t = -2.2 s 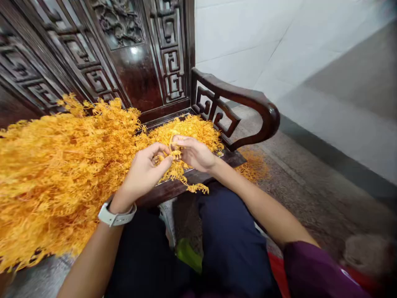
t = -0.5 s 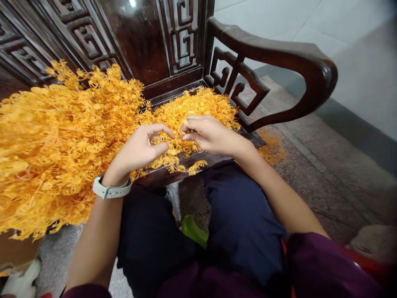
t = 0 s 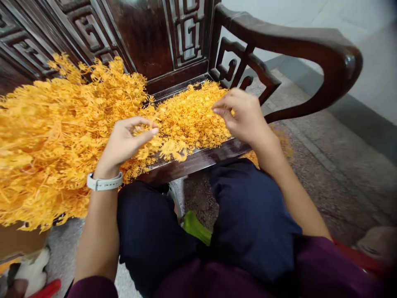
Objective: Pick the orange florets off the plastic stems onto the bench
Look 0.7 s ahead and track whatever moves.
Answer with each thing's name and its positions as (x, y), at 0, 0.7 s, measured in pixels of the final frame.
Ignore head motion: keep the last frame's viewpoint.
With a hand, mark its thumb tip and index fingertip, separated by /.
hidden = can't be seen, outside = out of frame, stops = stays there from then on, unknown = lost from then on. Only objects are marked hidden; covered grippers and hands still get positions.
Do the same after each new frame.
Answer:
orange plastic floret sprig: (166, 144) (177, 142)
left hand: (156, 131)/(153, 127) (189, 151)/(177, 122)
right hand: (215, 107)/(213, 111) (176, 139)/(179, 121)

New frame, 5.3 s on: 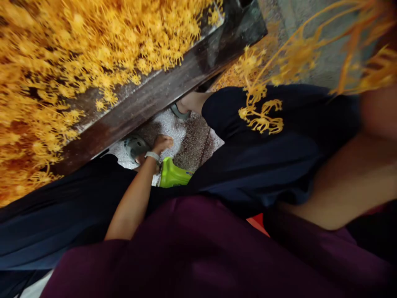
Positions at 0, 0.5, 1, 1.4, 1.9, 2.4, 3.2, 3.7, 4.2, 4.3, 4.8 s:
orange plastic floret sprig: hidden hidden hidden hidden hidden outside outside (3, 75) hidden hidden hidden
left hand: (180, 146)/(177, 142) (114, 0)/outside unknown

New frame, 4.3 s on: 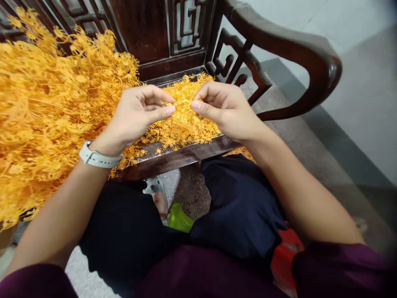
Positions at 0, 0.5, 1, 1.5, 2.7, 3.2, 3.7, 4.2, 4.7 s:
orange plastic floret sprig: (180, 118) (175, 141) (171, 187) (182, 132) (231, 108) (226, 101) (204, 115) (179, 129) (195, 124)
left hand: (185, 111)/(173, 105) (192, 109)/(178, 111) (153, 96)/(151, 83) (182, 121)/(179, 126) (169, 118)/(166, 116) (156, 91)/(152, 88) (160, 98)/(156, 90) (178, 101)/(177, 95) (191, 86)/(184, 93)
right hand: (181, 112)/(198, 109) (179, 127)/(194, 133) (162, 173)/(177, 180) (178, 109)/(189, 115) (221, 74)/(227, 86) (231, 78)/(226, 83) unknown

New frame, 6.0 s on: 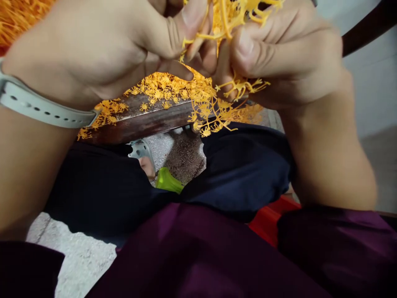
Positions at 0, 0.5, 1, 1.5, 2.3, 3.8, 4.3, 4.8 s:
orange plastic floret sprig: hidden (229, 98) (206, 66) (178, 78) (209, 91) (198, 66) (205, 96) (204, 74)

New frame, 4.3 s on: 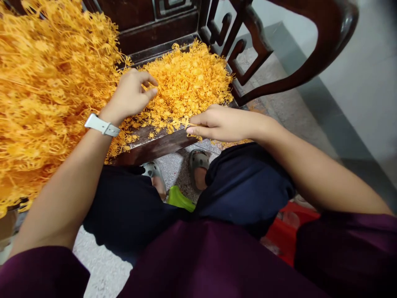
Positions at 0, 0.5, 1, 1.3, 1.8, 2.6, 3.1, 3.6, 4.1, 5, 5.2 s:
orange plastic floret sprig: (194, 130) (189, 118) (190, 118) (191, 120) (189, 119) (187, 118) (216, 101) (222, 89) (202, 97) (203, 117) (203, 121)
left hand: (167, 91)/(157, 87) (187, 122)/(175, 122) (180, 118)/(162, 123) (186, 119)/(172, 123) (179, 118)/(177, 121) (169, 117)/(162, 122) (144, 83)/(139, 87) (155, 104)/(161, 95) (236, 88)/(220, 78) (196, 128)/(178, 140) (192, 131)/(178, 141)
right hand: (187, 133)/(203, 135) (188, 121)/(209, 122) (193, 117)/(210, 120) (192, 118)/(210, 120) (191, 118)/(209, 121) (188, 123)/(212, 122) (207, 106)/(218, 114) (210, 92)/(214, 91) (203, 66)/(199, 26) (216, 39)/(220, 86) (220, 35)/(220, 86)

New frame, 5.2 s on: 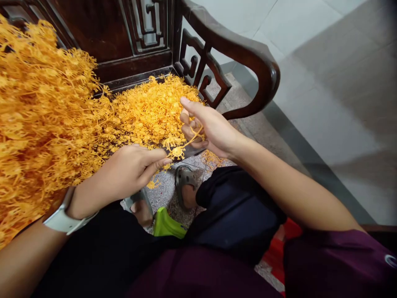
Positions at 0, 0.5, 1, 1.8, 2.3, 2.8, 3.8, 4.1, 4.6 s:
orange plastic floret sprig: (176, 152) (150, 153) (153, 150) (150, 155) (137, 172) (150, 163) (139, 155) (145, 159) (143, 160)
left hand: (167, 161)/(154, 171) (149, 160)/(143, 169) (154, 151)/(149, 164) (151, 157)/(159, 158) (141, 171)/(134, 181) (154, 169)/(143, 178) (161, 134)/(136, 143) (165, 135)/(140, 147) (170, 135)/(142, 148)
right hand: (179, 87)/(188, 121) (222, 58)/(225, 92) (159, 151)/(166, 132) (171, 111)/(190, 131) (228, 61)/(241, 83) (201, 21)/(186, 54) (154, 110)/(166, 117) (155, 80)/(177, 113) (155, 67)/(196, 109)

